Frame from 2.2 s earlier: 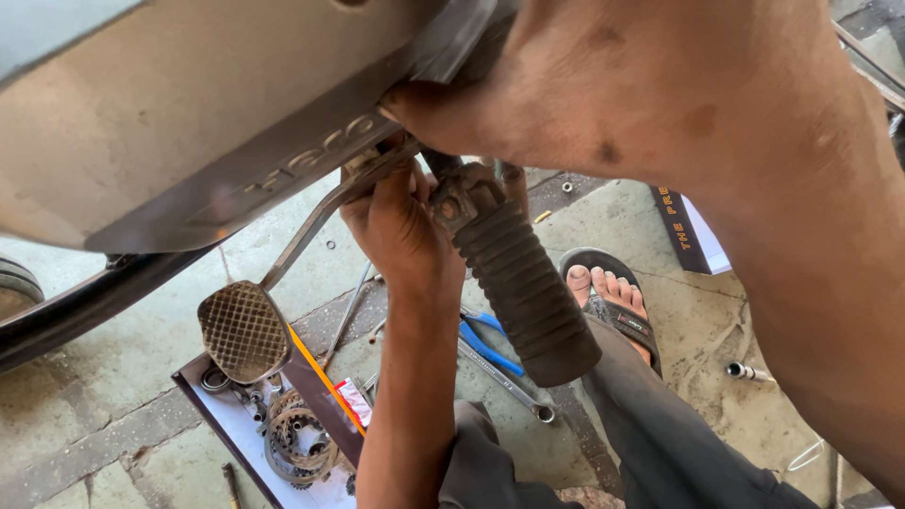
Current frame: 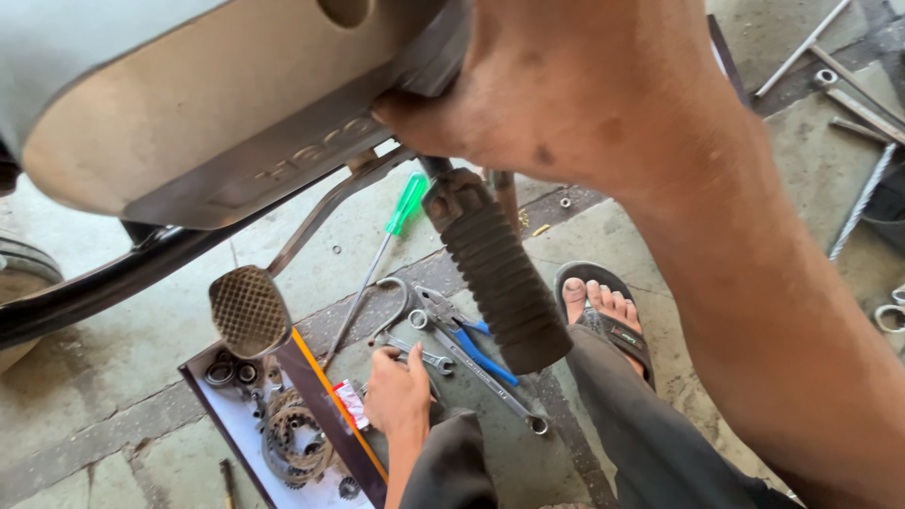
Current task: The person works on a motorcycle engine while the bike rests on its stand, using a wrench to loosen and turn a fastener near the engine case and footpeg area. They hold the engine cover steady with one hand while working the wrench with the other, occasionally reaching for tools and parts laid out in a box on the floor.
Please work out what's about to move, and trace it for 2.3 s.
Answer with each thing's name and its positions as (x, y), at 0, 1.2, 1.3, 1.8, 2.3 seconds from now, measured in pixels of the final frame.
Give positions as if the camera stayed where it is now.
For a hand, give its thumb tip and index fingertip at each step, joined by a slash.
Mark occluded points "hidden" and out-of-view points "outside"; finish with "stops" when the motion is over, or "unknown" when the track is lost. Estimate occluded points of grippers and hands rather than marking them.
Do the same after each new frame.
small silver open-ended wrench: (420, 355) (408, 402) (395, 358) (551, 348) (432, 184)
left hand: (418, 349)/(394, 357) (452, 375)/(423, 376) (446, 312)/(417, 337) (490, 192)/(405, 35) (332, 85)/(353, 18)
right hand: (440, 111)/(450, 28) (438, 119)/(460, 35) (436, 161)/(476, 56) (560, 397)/(529, 367) (425, 197)/(416, 190)

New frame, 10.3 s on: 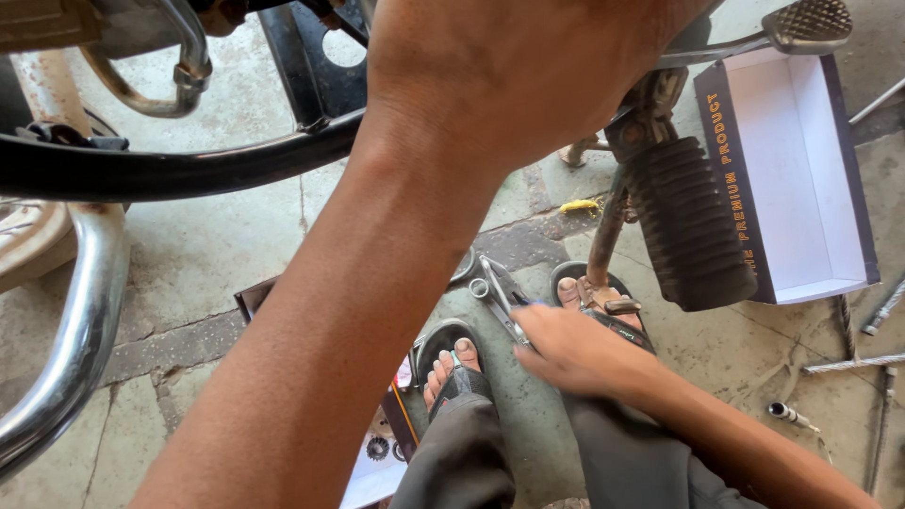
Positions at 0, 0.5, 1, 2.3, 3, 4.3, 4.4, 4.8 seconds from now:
small silver open-ended wrench: (508, 311) (546, 293) (546, 293) hidden hidden hidden hidden hidden
right hand: (522, 349)/(522, 322) (667, 26)/(647, 11) (642, 28)/(621, 30) (643, 102)/(638, 31) (642, 79)/(623, 59) (642, 90)/(621, 62) (639, 72)/(629, 51) (634, 47)/(634, 28)

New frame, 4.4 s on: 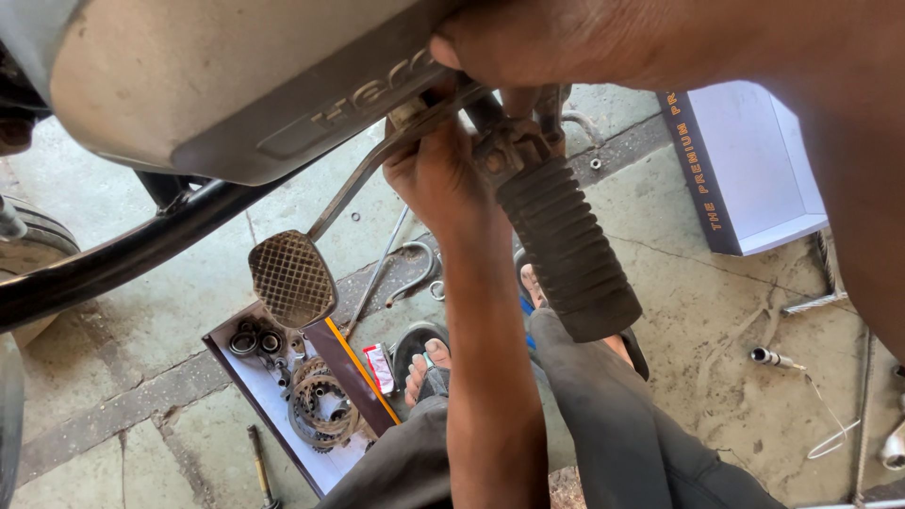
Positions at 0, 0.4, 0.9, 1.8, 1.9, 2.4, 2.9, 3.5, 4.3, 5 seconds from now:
left hand: (449, 111)/(445, 92) (450, 109)/(448, 96) (441, 102)/(443, 95) (440, 111)/(442, 108) (439, 110)/(441, 100) (447, 104)/(441, 87) (450, 111)/(445, 88) (449, 100)/(445, 94) (446, 100)/(440, 86) (442, 110)/(446, 111)
right hand: (502, 77)/(498, 48) (475, 64)/(486, 31) (468, 68)/(470, 37) (476, 73)/(488, 54) (485, 79)/(489, 60) (491, 76)/(488, 75) (479, 70)/(489, 59) (482, 65)/(478, 44) (477, 65)/(476, 52) (484, 75)/(480, 56)

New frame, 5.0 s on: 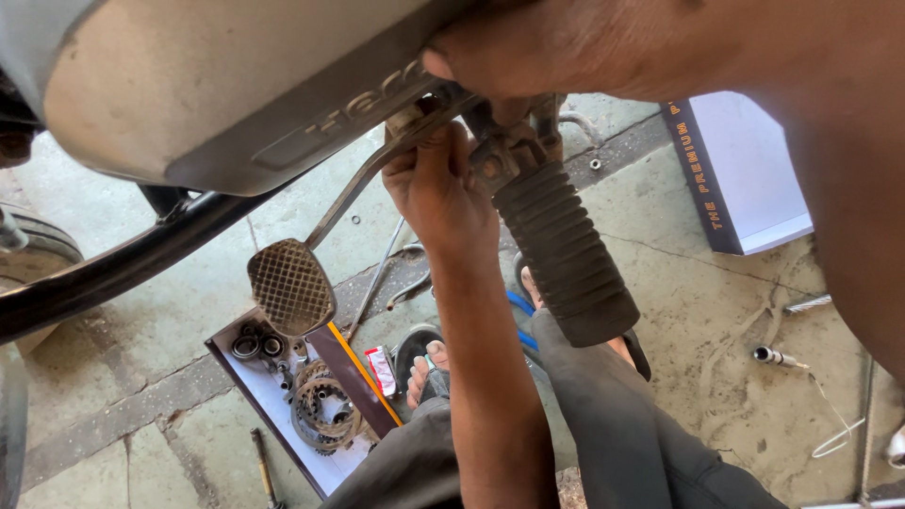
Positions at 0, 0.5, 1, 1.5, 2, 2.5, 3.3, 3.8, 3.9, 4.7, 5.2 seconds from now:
left hand: (440, 113)/(444, 114) (438, 104)/(447, 115) (428, 135)/(422, 126) (429, 127)/(412, 110) (445, 117)/(458, 124) (444, 115)/(447, 112) (449, 115)/(454, 107) (448, 115)/(448, 102) (453, 121)/(453, 108) (438, 114)/(445, 97) (436, 112)/(445, 103)
right hand: (479, 80)/(476, 60) (492, 81)/(483, 60) (529, 77)/(521, 56) (528, 78)/(502, 68) (539, 101)/(513, 69) (527, 92)/(502, 57) (502, 77)/(485, 57) (517, 74)/(508, 56) (503, 62)/(499, 55) (539, 106)/(515, 81) (532, 117)/(501, 72)

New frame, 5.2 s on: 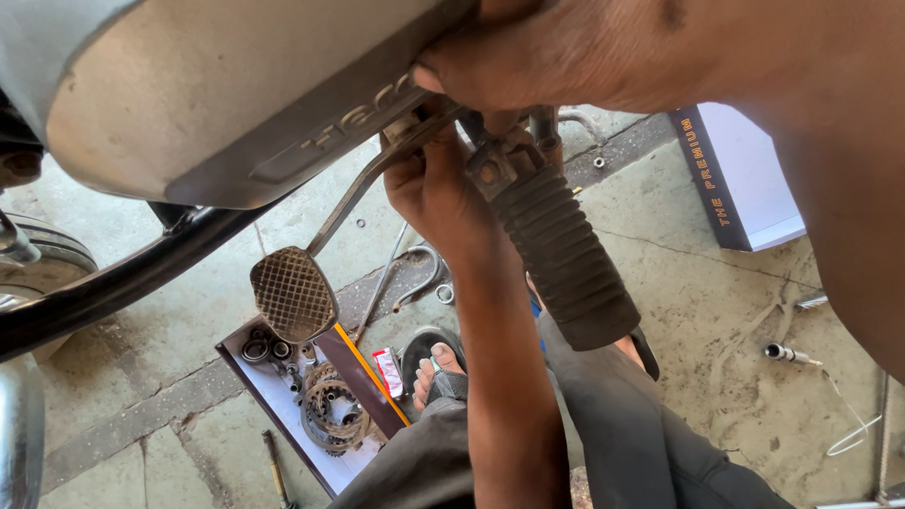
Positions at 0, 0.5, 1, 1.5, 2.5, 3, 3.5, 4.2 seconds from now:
left hand: (437, 114)/(446, 106) (437, 112)/(447, 110) (444, 115)/(443, 108) (443, 128)/(447, 113) (419, 231)/(378, 217) (353, 114)/outside unknown
right hand: (532, 118)/(500, 74) (516, 84)/(498, 23) (516, 107)/(495, 47) (521, 115)/(497, 64) (471, 76)/(467, 59) (633, 467)/(626, 467) (473, 284)/(485, 265) (485, 301)/(471, 284)

